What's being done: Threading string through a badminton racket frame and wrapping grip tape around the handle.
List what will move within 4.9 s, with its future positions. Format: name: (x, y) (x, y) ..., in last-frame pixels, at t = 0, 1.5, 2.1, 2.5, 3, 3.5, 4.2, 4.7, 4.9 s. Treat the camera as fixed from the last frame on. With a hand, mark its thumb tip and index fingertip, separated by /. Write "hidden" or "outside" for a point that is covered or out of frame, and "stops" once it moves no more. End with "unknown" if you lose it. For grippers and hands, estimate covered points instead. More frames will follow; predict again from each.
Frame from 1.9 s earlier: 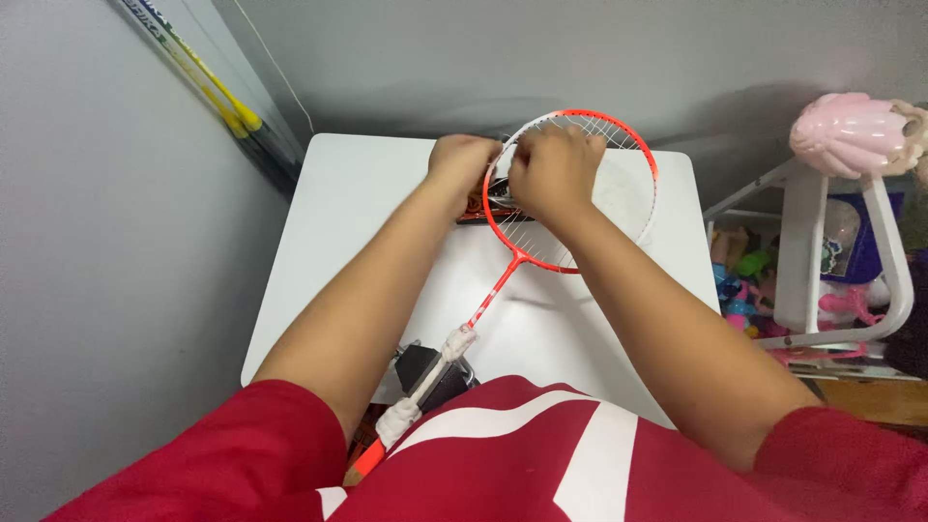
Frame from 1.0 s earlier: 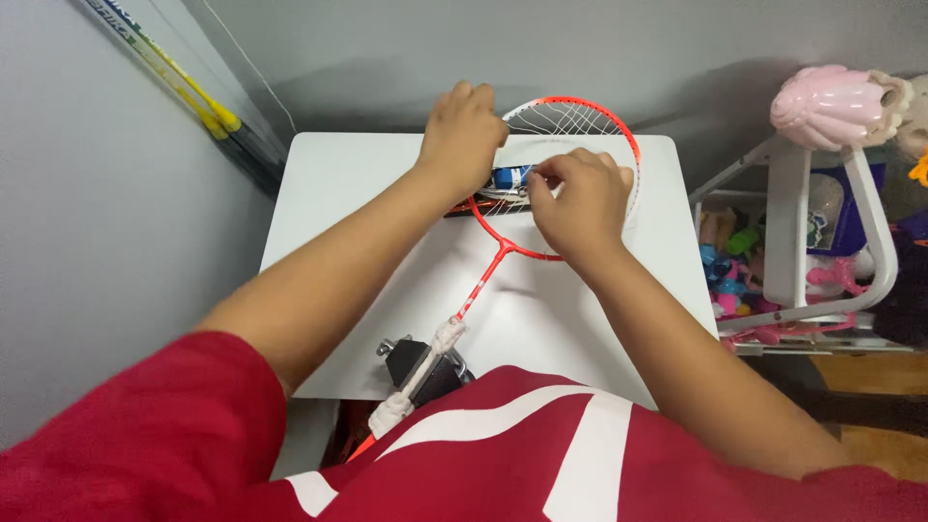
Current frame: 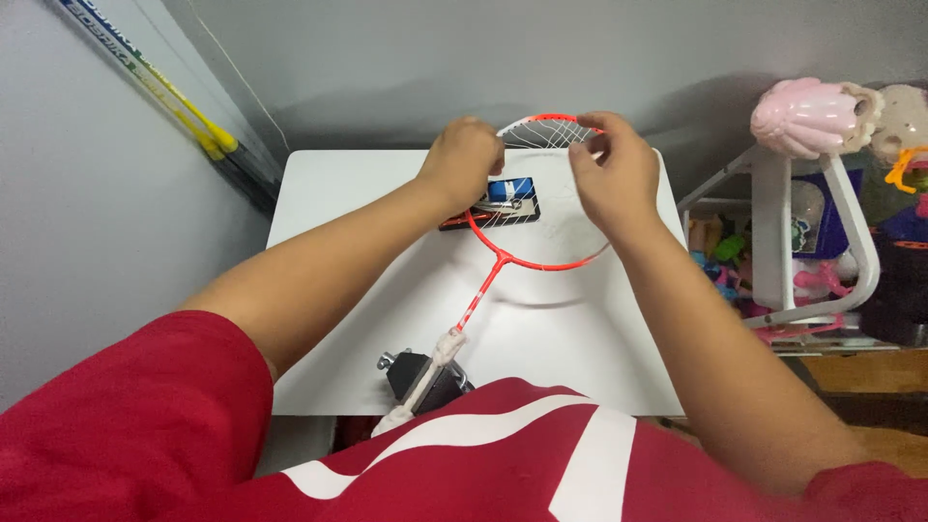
thin white racket string: (539, 138) (496, 136) (492, 137) (477, 127) (512, 147) (572, 191) (607, 235) (609, 210) (609, 206)
left hand: (483, 166)/(492, 169) (491, 117)/(485, 135) (473, 124)/(468, 132) (432, 103)/(426, 117) (441, 125)/(439, 116) (502, 149)/(510, 105) (594, 236)/(598, 229) (591, 204)/(591, 206) (591, 208)/(590, 209)
right hand: (574, 149)/(583, 121) (501, 151)/(510, 153) (511, 154)/(509, 157) (524, 164)/(527, 162) (588, 197)/(596, 203) (606, 242)/(612, 245) (607, 240)/(600, 247) (627, 208)/(615, 216) (625, 200)/(610, 206)

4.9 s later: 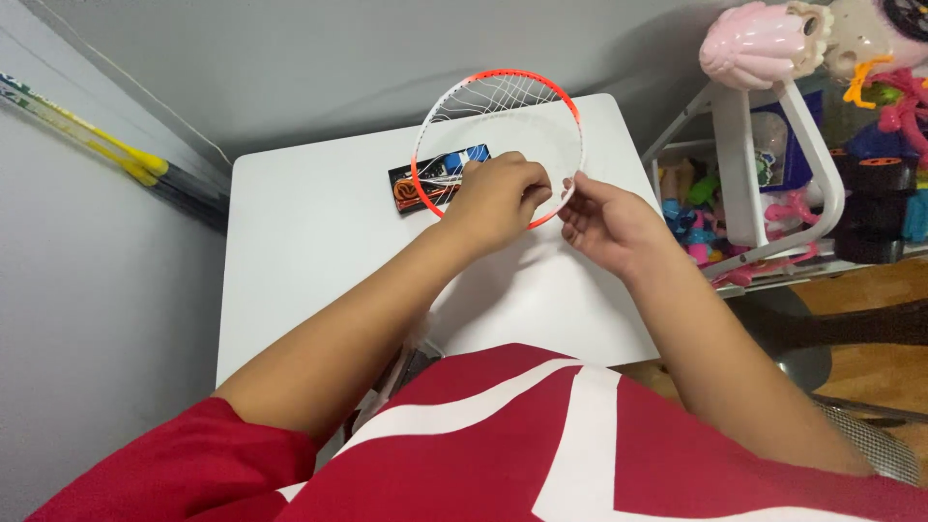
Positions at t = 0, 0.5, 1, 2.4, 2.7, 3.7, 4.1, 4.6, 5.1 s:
thin white racket string: (563, 188) (581, 182) (586, 181) (570, 198) (570, 199) (618, 233) (638, 225) (657, 234) (533, 181)
left hand: (544, 195)/(543, 196) (541, 197)/(543, 198) (546, 195)/(548, 196) (557, 199)/(559, 199) (557, 199)/(562, 192) (595, 231)/(600, 232) (627, 237)/(632, 234) (652, 241)/(654, 238) (439, 106)/(428, 88)
right hand: (579, 179)/(565, 187) (594, 162)/(586, 180) (602, 157)/(590, 175) (579, 199)/(568, 208) (577, 200)/(569, 210) (628, 227)/(620, 233) (582, 223)/(586, 209) (633, 235)/(619, 222) (629, 240)/(609, 233)

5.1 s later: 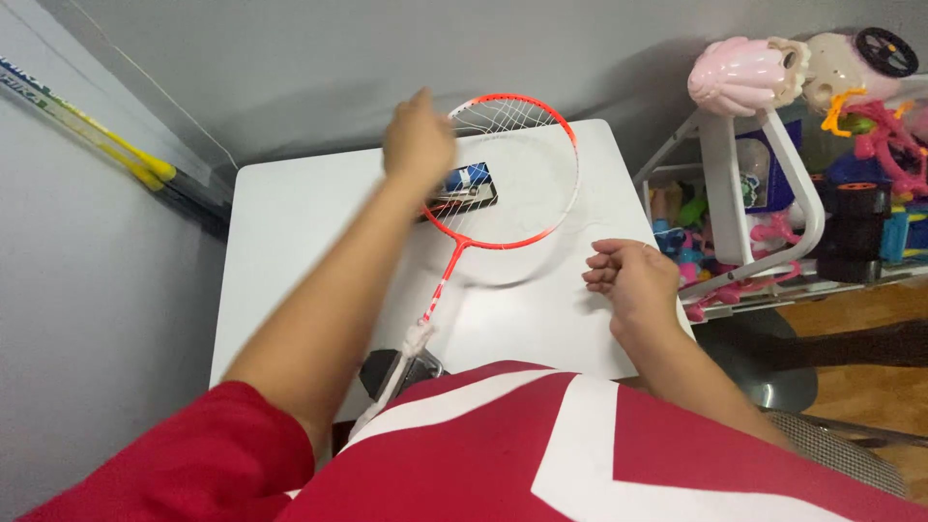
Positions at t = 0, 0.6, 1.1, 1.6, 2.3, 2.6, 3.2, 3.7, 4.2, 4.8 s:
thin white racket string: (529, 196) (496, 162) (419, 138) (419, 136) (420, 145) (415, 144) (705, 258) (590, 266) (684, 230) (655, 274)
left hand: (440, 120)/(430, 104) (410, 104)/(411, 120) (289, 120)/(282, 134) (274, 120)/(279, 145) (257, 116)/(242, 99) (219, 123)/(227, 119) (609, 218)/(597, 185) (763, 423)/(746, 444) (649, 260)/(637, 263) (664, 305)/(677, 262)
right hand: (620, 255)/(601, 248) (607, 257)/(587, 245) (644, 249)/(630, 240) (604, 238)/(585, 228) (683, 260)/(669, 253) (737, 258)/(722, 252) outside/(912, 242) (617, 239)/(605, 253) unknown

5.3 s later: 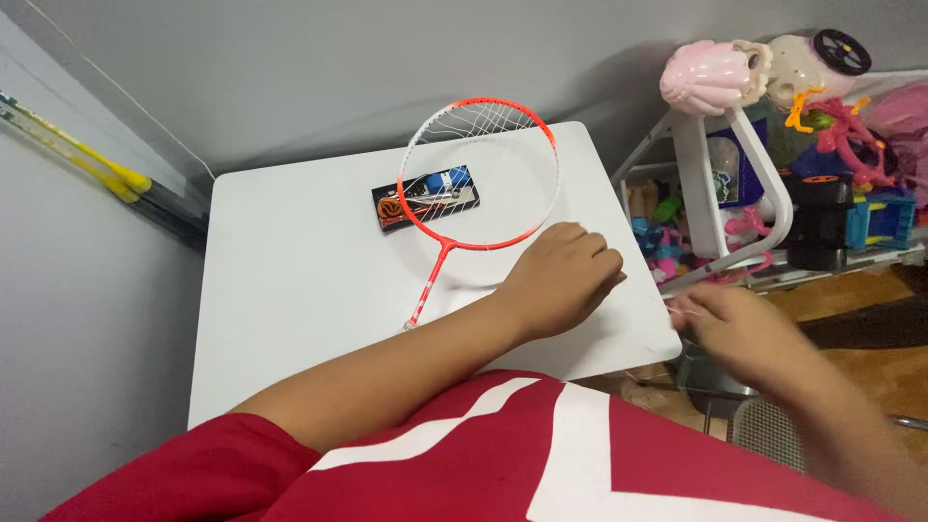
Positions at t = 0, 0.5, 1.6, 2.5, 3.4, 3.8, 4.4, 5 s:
thin white racket string: (645, 290) (644, 317) (614, 270) (596, 276) (581, 262) (559, 257) (540, 261) (544, 249)
left hand: (613, 279)/(605, 271) (686, 376)/(675, 394) (560, 297)/(570, 299) (601, 278)/(603, 269) (569, 235)/(565, 241) (549, 241)/(556, 250) (527, 245)/(530, 247) (537, 261)/(518, 281)
right hand: (692, 309)/(684, 319) (643, 256)/(622, 262) (638, 247)/(629, 250) (592, 278)/(582, 281) (658, 204)/(647, 201) (553, 232)/(550, 233) (543, 232)/(544, 239) (548, 217)/(550, 222)

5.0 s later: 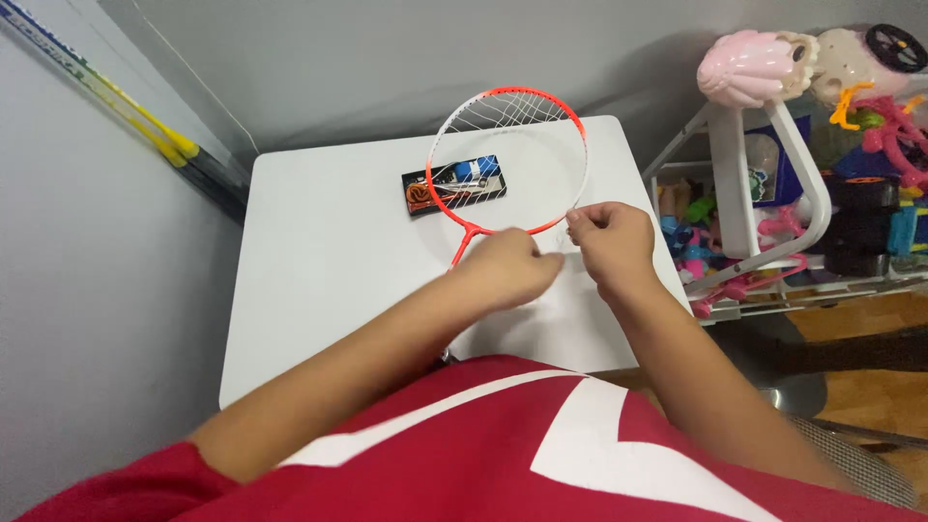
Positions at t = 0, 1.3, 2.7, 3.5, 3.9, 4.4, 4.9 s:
thin white racket string: (566, 246) (568, 222) (571, 230) (574, 229) (572, 226) (570, 224) (572, 218)
left hand: (557, 258)/(536, 277) (559, 226)/(557, 226) (560, 224)/(553, 225) (561, 225)/(554, 225) (562, 226)/(554, 225) (560, 218)/(557, 212) (551, 215)/(554, 207)
right hand: (571, 213)/(573, 219) (578, 220)/(589, 210) (579, 224)/(598, 213) (583, 224)/(600, 213) (579, 220)/(597, 211) (578, 217)/(595, 209) (577, 214)/(595, 201)

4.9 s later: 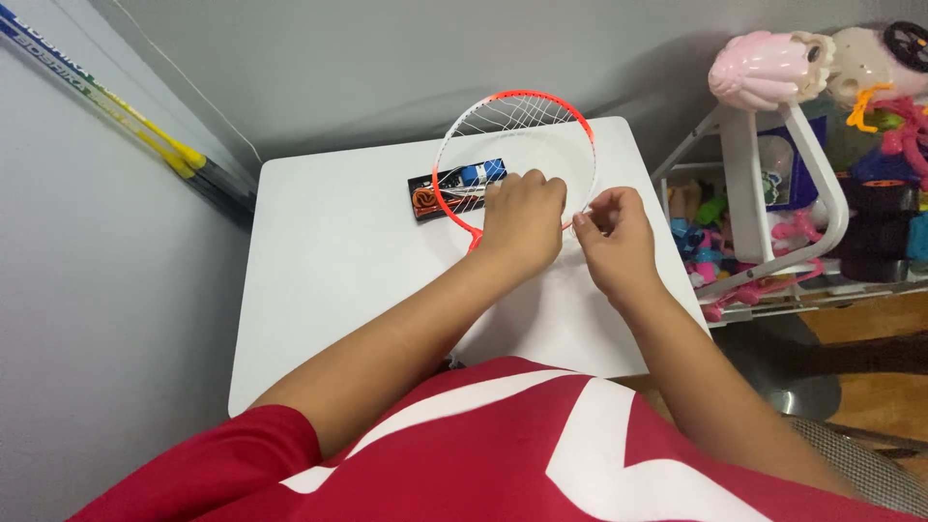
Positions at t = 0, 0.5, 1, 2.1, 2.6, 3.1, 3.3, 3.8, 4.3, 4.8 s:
thin white racket string: (571, 220) (479, 175) (429, 170) (428, 167) (430, 165) (427, 160) stops
left hand: (550, 218)/(553, 210) (467, 176)/(465, 175) (412, 165)/(410, 164) (413, 166)/(415, 167) (414, 165)/(416, 166) (413, 163)/(415, 164) (419, 151)/(427, 160) (417, 159)/(426, 156) (416, 150)/(422, 157) (416, 146)/(416, 150)
right hand: (577, 216)/(594, 203) (486, 180)/(490, 182) (441, 158)/(448, 164) (439, 156)/(445, 165) (445, 155)/(451, 162) (435, 148)/(443, 153) (435, 144)/(442, 151) (440, 151)/(443, 157) stops

